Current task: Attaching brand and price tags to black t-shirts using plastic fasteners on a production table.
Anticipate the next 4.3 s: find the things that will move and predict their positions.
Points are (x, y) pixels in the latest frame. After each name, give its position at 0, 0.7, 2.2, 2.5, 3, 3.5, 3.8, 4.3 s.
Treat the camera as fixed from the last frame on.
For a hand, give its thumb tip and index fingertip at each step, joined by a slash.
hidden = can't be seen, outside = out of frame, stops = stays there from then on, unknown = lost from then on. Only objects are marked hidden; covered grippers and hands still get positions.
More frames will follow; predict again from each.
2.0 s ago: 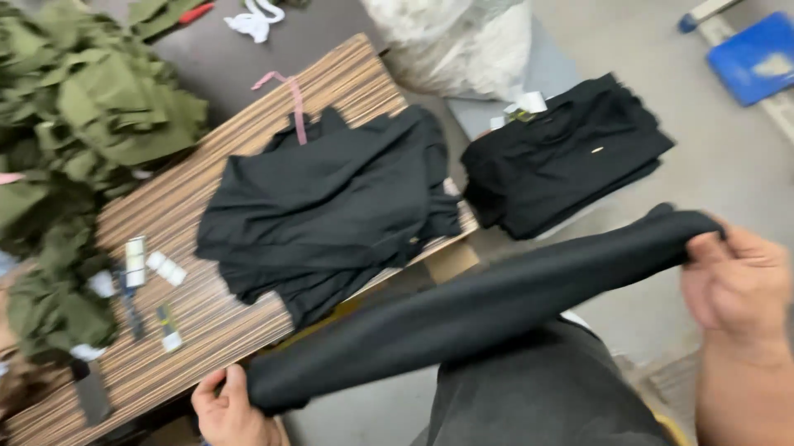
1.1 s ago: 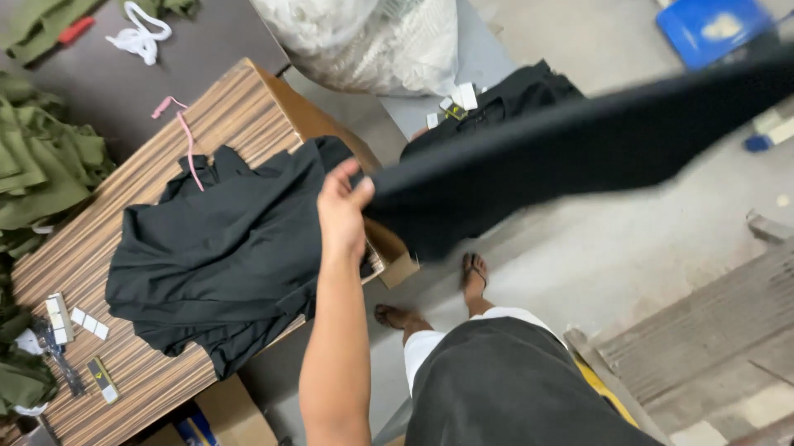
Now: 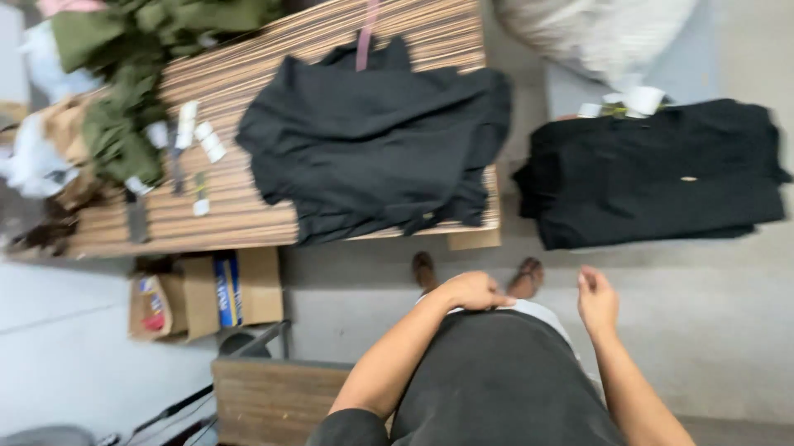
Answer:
black t-shirt: (372, 142) (364, 139) (369, 175) (378, 175) (352, 277) (347, 204) (367, 170) (366, 165)
left hand: (513, 304)/(497, 306) (297, 223)/(310, 226) (234, 197)/(238, 186) (287, 171)/(274, 142) (191, 248)/(179, 250) (200, 149)/(159, 145) (278, 166)/(257, 144) (285, 168)/(254, 144)
right hand: (583, 275)/(584, 270) (425, 234)/(423, 215) (437, 190)/(456, 181) (424, 230)/(427, 225) unknown

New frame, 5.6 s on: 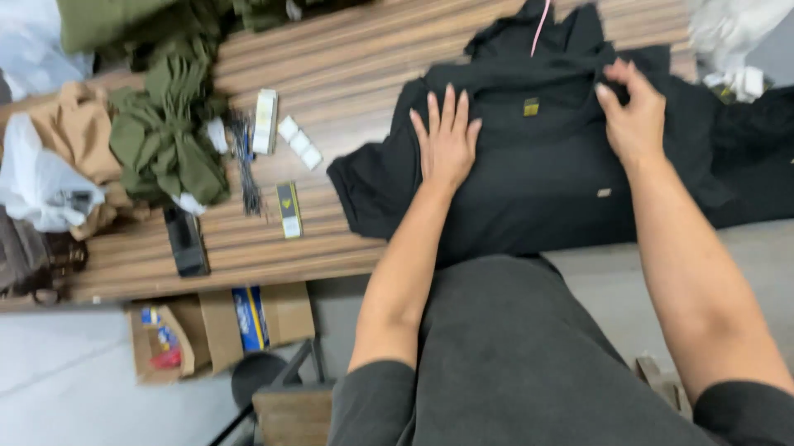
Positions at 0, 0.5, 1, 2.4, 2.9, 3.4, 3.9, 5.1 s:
white three-panel tag: (299, 142) (299, 142) (305, 128) (360, 169) (451, 211) (448, 216) (452, 212) hidden
black and yellow brand tag: (289, 209) (289, 209) (289, 209) (289, 209) (289, 209) (288, 197) (277, 203) (445, 191)
left hand: (481, 119)/(468, 89) (332, 172)/(325, 163) (321, 142)/(297, 153) (339, 195)/(349, 190) (284, 206)/(271, 211) (298, 200)/(285, 209) (274, 207)/(273, 217) (225, 183)/(229, 184)
right hand: (602, 88)/(608, 64) (593, 148)/(598, 133) (539, 194)/(532, 184) (500, 222)/(509, 201) (450, 208)/(445, 192) (445, 212)/(443, 199) (450, 207)/(450, 197) (443, 192)/(446, 174)

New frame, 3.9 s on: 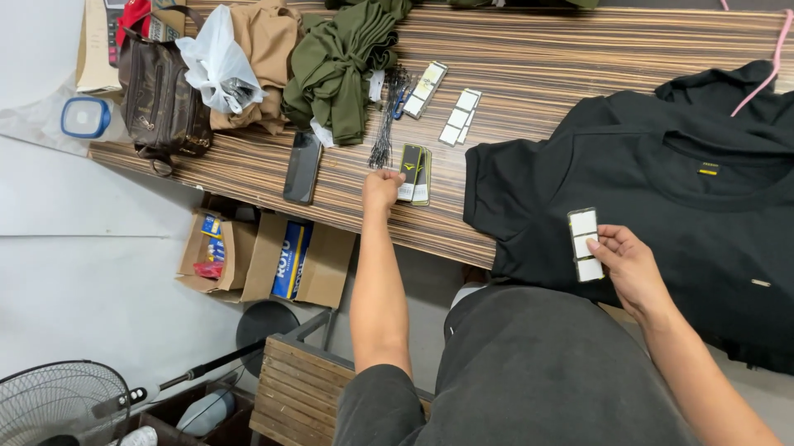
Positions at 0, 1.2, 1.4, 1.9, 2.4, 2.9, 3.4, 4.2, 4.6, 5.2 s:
white three-panel tag: (586, 245) hidden hidden hidden hidden hidden (748, 241) hidden hidden hidden
black and yellow brand tag: (409, 172) (577, 224) (581, 225) (584, 225) (616, 238) (687, 266) (691, 272) (705, 278) (708, 278) (701, 273)
thin black plastic fastener: hidden hidden hidden (324, 115) hidden hidden hidden hidden hidden (692, 232)
left hand: (402, 174)/(398, 183) (364, 137)/(365, 140) (374, 124)/(372, 130) (339, 114)/(341, 118) (597, 239)/(592, 233) (663, 271)/(659, 268) (675, 278)/(669, 267) (691, 280)/(687, 277) (699, 279)/(693, 279) (697, 228)/(704, 220)
right hand: (590, 240)/(590, 230) (577, 225)/(584, 209) (580, 224)/(588, 209) (585, 229)/(592, 217) (615, 238)/(626, 228) (714, 256)/(710, 251) (715, 262)/(719, 258) (733, 265)/(724, 261) stops

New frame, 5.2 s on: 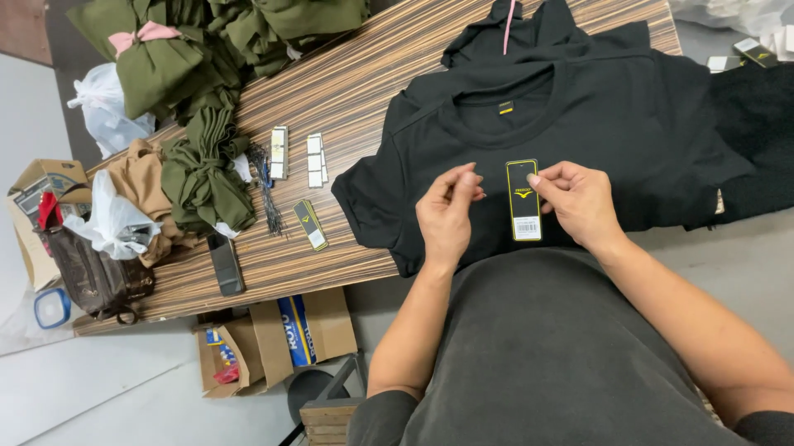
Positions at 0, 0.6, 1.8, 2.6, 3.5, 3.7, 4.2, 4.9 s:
black and yellow brand tag: (524, 199) (522, 190) (520, 186) (521, 191) (492, 173) (490, 170) (484, 175) (485, 178)
thin black plastic fastener: (469, 181) (476, 200) (473, 212) hidden hidden hidden hidden hidden
left hand: (469, 176)/(473, 167) (494, 179)/(497, 173) (505, 178)/(508, 174) (509, 157)/(509, 149) (489, 119)/(484, 127) (490, 119)/(484, 124) (483, 122)/(487, 124) (501, 115)/(493, 121)
right hand: (534, 179)/(535, 179) (533, 171)/(531, 168) (533, 170)/(529, 166) (508, 137)/(505, 139) (508, 130)/(503, 128) (507, 127)/(506, 130) (498, 130)/(498, 131) (497, 134)/(503, 135)

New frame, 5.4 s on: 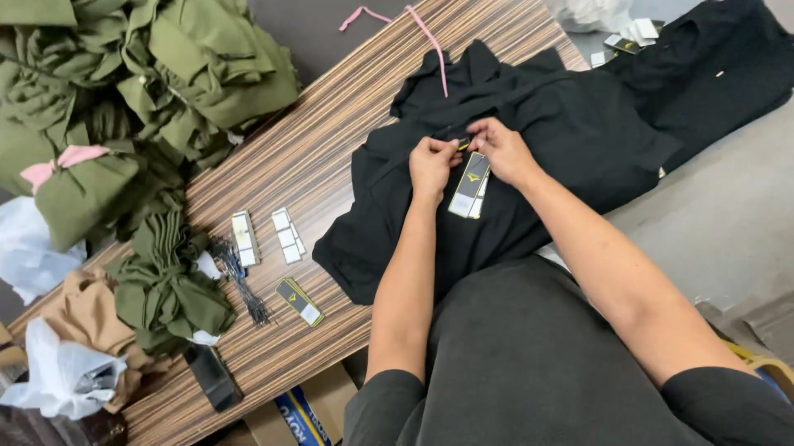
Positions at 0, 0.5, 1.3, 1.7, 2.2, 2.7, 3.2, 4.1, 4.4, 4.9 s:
white three-panel tag: (479, 198) (486, 197) (488, 198) (492, 195) (489, 188) (489, 191) (490, 196) (495, 200) stops
black and yellow brand tag: (469, 185) (475, 185) (477, 185) (479, 183) (475, 179) (476, 182) (480, 185) (484, 188) stops
left hand: (457, 141)/(452, 147) (465, 141)/(459, 146) (465, 141)/(459, 136) (457, 142)/(459, 141) (456, 145)/(460, 151) (465, 145)/(466, 148) (461, 154)/(460, 141) (484, 136)/(483, 130) (486, 135)/(483, 132) (485, 138)/(481, 138)
right hand: (478, 142)/(471, 130) (476, 138)/(484, 132) (475, 135)/(482, 131) (477, 130)/(483, 130) (474, 128)/(481, 129) (473, 130)/(480, 130) (470, 140)/(478, 130) (479, 141)/(484, 121) (479, 143)/(484, 118) (481, 142)/(488, 114)

